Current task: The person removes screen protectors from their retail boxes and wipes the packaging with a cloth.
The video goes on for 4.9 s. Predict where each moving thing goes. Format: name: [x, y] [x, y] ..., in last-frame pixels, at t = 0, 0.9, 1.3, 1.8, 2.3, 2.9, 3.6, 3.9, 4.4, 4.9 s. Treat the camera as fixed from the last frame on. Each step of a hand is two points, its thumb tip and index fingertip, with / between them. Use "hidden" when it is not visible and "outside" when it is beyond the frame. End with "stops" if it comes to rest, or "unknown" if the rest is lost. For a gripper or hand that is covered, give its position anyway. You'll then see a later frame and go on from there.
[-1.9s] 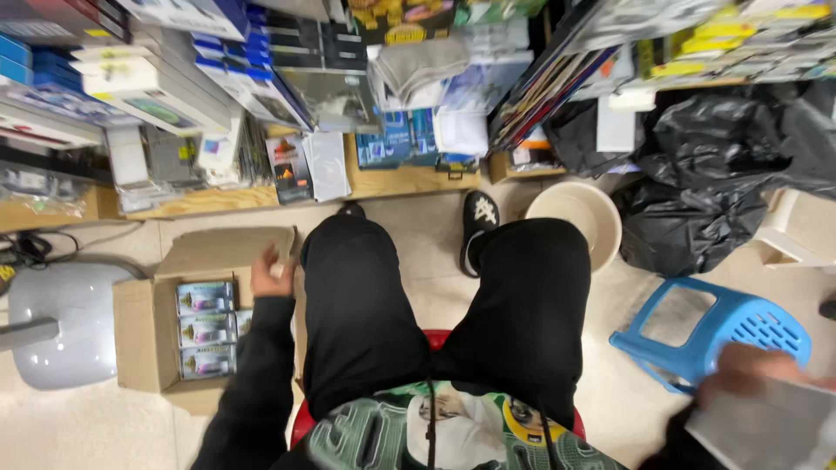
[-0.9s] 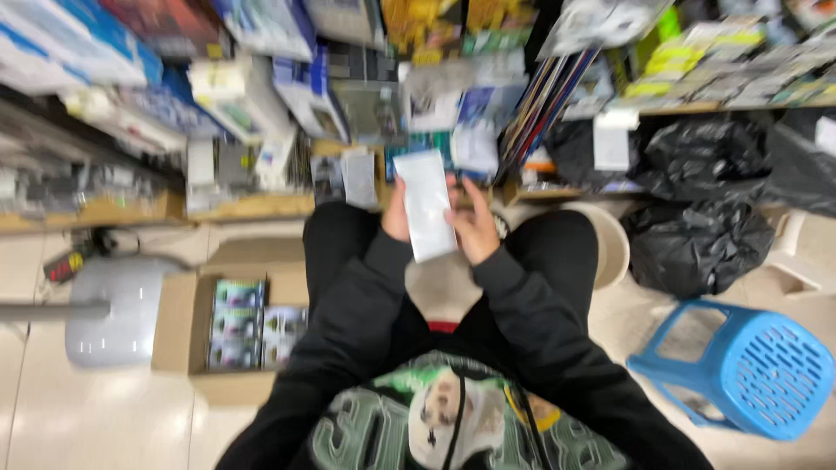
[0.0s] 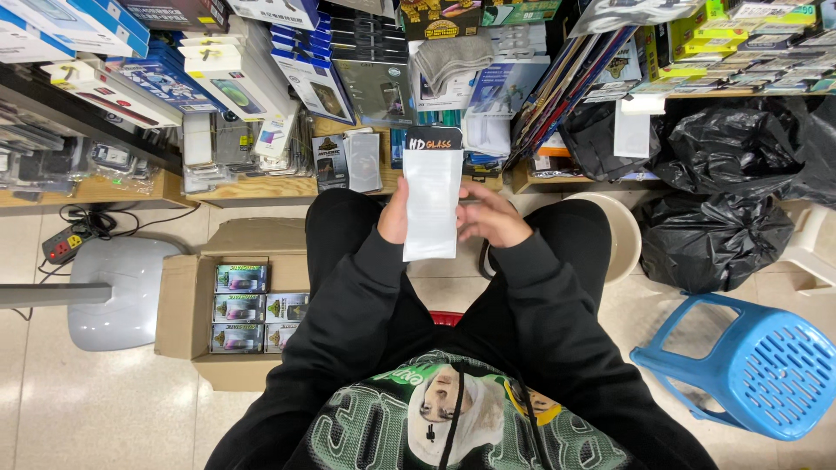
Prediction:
white translucent protector sleeve: [431, 205] [476, 285] [462, 279] [447, 240] [437, 231] [389, 197] [425, 226] [420, 217] [399, 203] [413, 214]
HD Glass gorilla screen protector: [432, 183] [543, 191] [483, 223] [455, 234] [445, 227] [394, 188] [436, 225] [429, 215] [407, 194] [422, 207]
left hand: [403, 173]/[460, 181] [473, 251]/[517, 286] [452, 217]/[505, 246] [429, 203]/[481, 219] [420, 201]/[461, 202] [358, 163]/[412, 157] [419, 200]/[452, 204] [412, 187]/[447, 187] [370, 163]/[430, 160] [400, 173]/[441, 175]
right hand: [464, 211]/[450, 185] [603, 164]/[573, 128] [532, 177]/[502, 154] [506, 191]/[484, 163] [465, 218]/[463, 166] [399, 279]/[381, 239] [461, 222]/[450, 177] [456, 227]/[455, 173] [397, 288]/[377, 252] [413, 258]/[393, 222]

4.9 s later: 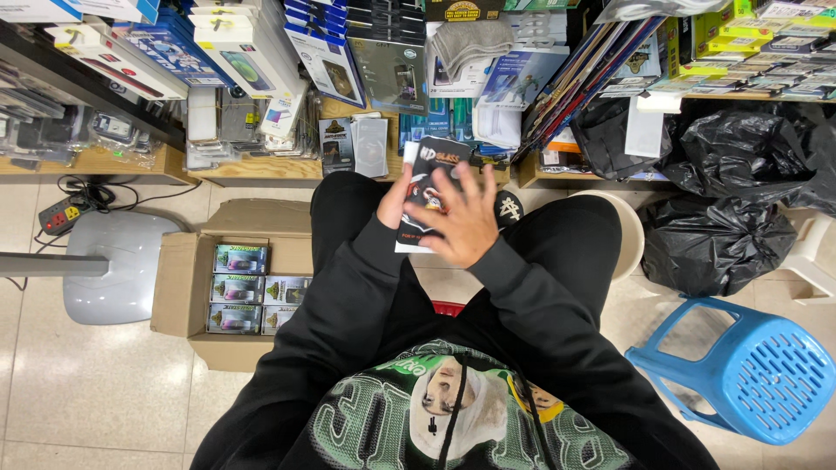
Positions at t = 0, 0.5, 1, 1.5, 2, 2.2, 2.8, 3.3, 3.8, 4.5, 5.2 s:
white translucent protector sleeve: [421, 200] [436, 219] [434, 212] [434, 206] [419, 194] [412, 188] [393, 177] [401, 177] [412, 182] [445, 208] [461, 214]
HD Glass gorilla screen protector: [430, 193] [446, 217] [445, 206] [440, 200] [423, 186] [417, 184] [394, 168] [400, 169] [416, 175] [452, 209] [476, 206]
left hand: [410, 157]/[451, 162] [437, 188]/[468, 199] [429, 181]/[463, 188] [415, 165]/[454, 172] [394, 154]/[431, 151] [388, 151]/[432, 145] [359, 145]/[403, 131] [363, 147]/[405, 133] [385, 153]/[422, 142] [459, 207]/[448, 150] [485, 247]/[472, 164]
right hand: [420, 244]/[402, 207] [468, 208]/[459, 159] [461, 200]/[464, 151] [475, 199]/[478, 149] [463, 211]/[452, 168] [460, 220]/[444, 179] [444, 248]/[433, 212] [428, 259]/[420, 219] [421, 272]/[407, 234] [470, 233]/[450, 196] [518, 185]/[488, 161]

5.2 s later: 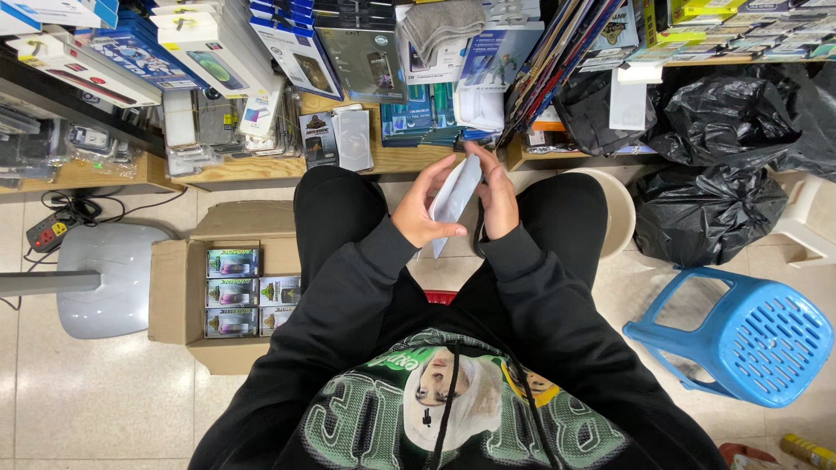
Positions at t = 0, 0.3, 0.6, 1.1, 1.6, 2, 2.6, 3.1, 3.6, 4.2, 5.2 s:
white translucent protector sleeve: [444, 202] [438, 193] [412, 191] [420, 195] [422, 187] [419, 182] [422, 170] [446, 185] [423, 175] [450, 174] [435, 164]
HD Glass gorilla screen protector: [458, 193] [466, 201] [491, 198] [492, 196] [491, 196] [490, 188] [507, 157] [468, 171] [423, 175] [450, 174] [435, 164]
left hand: [470, 233]/[451, 151] [464, 220]/[450, 154] [428, 179]/[424, 156] [422, 172]/[429, 161] [413, 164]/[425, 181] [413, 165]/[414, 180] [424, 177]/[430, 173] [445, 188]/[451, 181] [406, 161]/[398, 151] [442, 178]/[408, 161] [406, 161]/[387, 139]
right hand: [499, 169]/[468, 146] [493, 173]/[480, 143] [530, 161]/[489, 136] [535, 158]/[492, 137] [536, 160]/[491, 139] [536, 157]/[511, 127] [566, 151]/[560, 125] [476, 174]/[498, 137] [434, 195]/[450, 177] [448, 181]/[492, 174] [454, 182]/[493, 137]

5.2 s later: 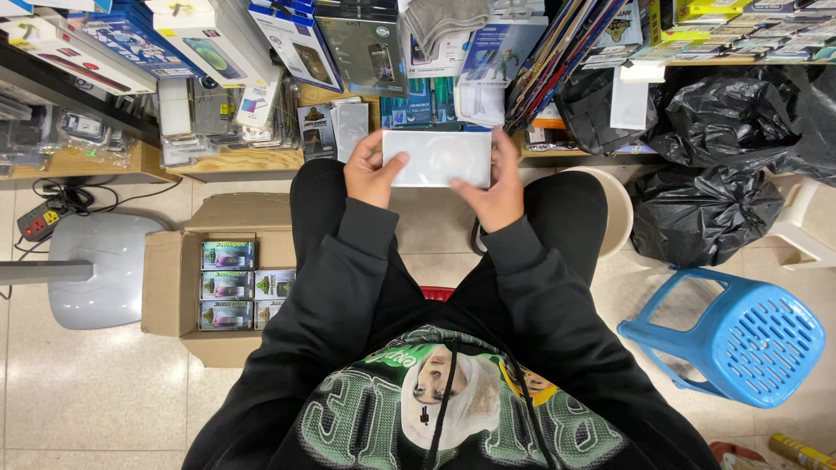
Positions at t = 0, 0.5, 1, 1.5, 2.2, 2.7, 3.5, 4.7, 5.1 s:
white translucent protector sleeve: [436, 159] [452, 165] [448, 174] [441, 166] [432, 173] [427, 157] [405, 106] stops
HD Glass gorilla screen protector: [436, 159] [452, 165] [448, 174] [441, 166] [432, 173] [429, 158] [408, 113] hidden hidden
white translucent protector sleeve: [351, 129] [351, 129] [351, 129] [351, 129] [351, 129] [351, 129] [351, 129] [342, 131] [322, 145]
HD Glass gorilla screen protector: hidden hidden hidden hidden hidden hidden hidden [342, 135] [322, 147]
left hand: [406, 155]/[387, 132] [402, 151]/[416, 156] [439, 178]/[409, 156] [430, 168]/[404, 154] [400, 167]/[395, 156] [388, 162]/[381, 139] [471, 226]/[474, 192] [357, 152]/[325, 148] [320, 158]/[312, 162]
right hand: [455, 178]/[495, 132] [471, 170]/[483, 165] [452, 177]/[496, 133] [461, 173]/[494, 146] [485, 159]/[459, 171] [444, 181]/[441, 170] [421, 135]/[420, 132] [412, 213]/[418, 213] [411, 201]/[413, 200]

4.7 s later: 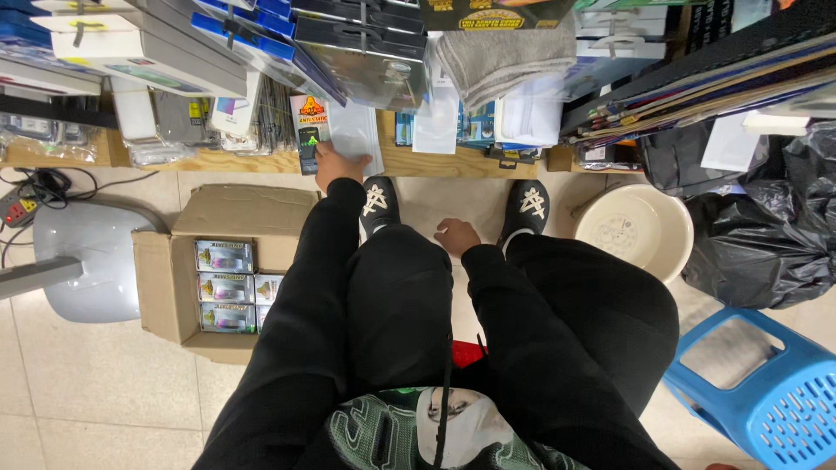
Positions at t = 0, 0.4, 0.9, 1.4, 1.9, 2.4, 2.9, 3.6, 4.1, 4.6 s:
white translucent protector sleeve: [353, 136] [328, 154] [285, 175] [511, 166] [523, 203] [519, 215] [477, 275] [476, 278] [474, 281] [534, 399]
HD Glass gorilla screen protector: [353, 136] [328, 152] [285, 169] [507, 158] [521, 194] [517, 205] [476, 260] [475, 263] [476, 238] [543, 355]
left hand: [371, 159]/[332, 152] [327, 166]/[317, 169] [283, 180]/[271, 179] [485, 170]/[471, 140] [407, 184]/[396, 216] [386, 200]/[391, 223] [425, 256]/[481, 231] [417, 261]/[519, 225] [421, 258]/[518, 247] [498, 321]/[581, 343]
right hand: [435, 234]/[441, 229] [435, 232]/[437, 225] [483, 191]/[485, 213] [524, 174]/[517, 175] [529, 218]/[519, 206] [526, 233]/[516, 222] [490, 266]/[481, 260] [490, 298]/[476, 296] [475, 305]/[465, 293] [632, 326]/[556, 258]

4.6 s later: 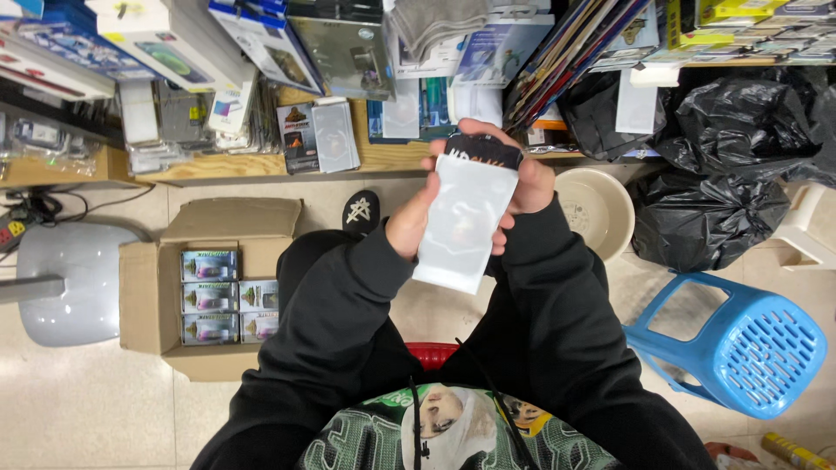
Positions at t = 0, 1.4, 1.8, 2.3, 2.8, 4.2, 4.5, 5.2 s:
white translucent protector sleeve: [465, 223] [442, 219] [430, 199] [423, 193] [373, 165] [414, 184] [386, 174] [428, 204]
HD Glass gorilla screen protector: [472, 200] [447, 206] [436, 191] [429, 183] [380, 149] [420, 174] [392, 160] [438, 196]
left hand: [432, 167]/[501, 191] [411, 161]/[482, 179] [400, 150]/[469, 160] [395, 146]/[449, 144] [330, 110]/[405, 106] [383, 137]/[422, 134] [348, 116]/[411, 113] [418, 157]/[457, 153]
right hand: [528, 157]/[468, 115] [515, 136]/[474, 106] [498, 157]/[476, 102] [449, 190]/[438, 127] [390, 257]/[362, 210] [434, 224]/[426, 157] [392, 267]/[362, 220] [462, 186]/[465, 117]

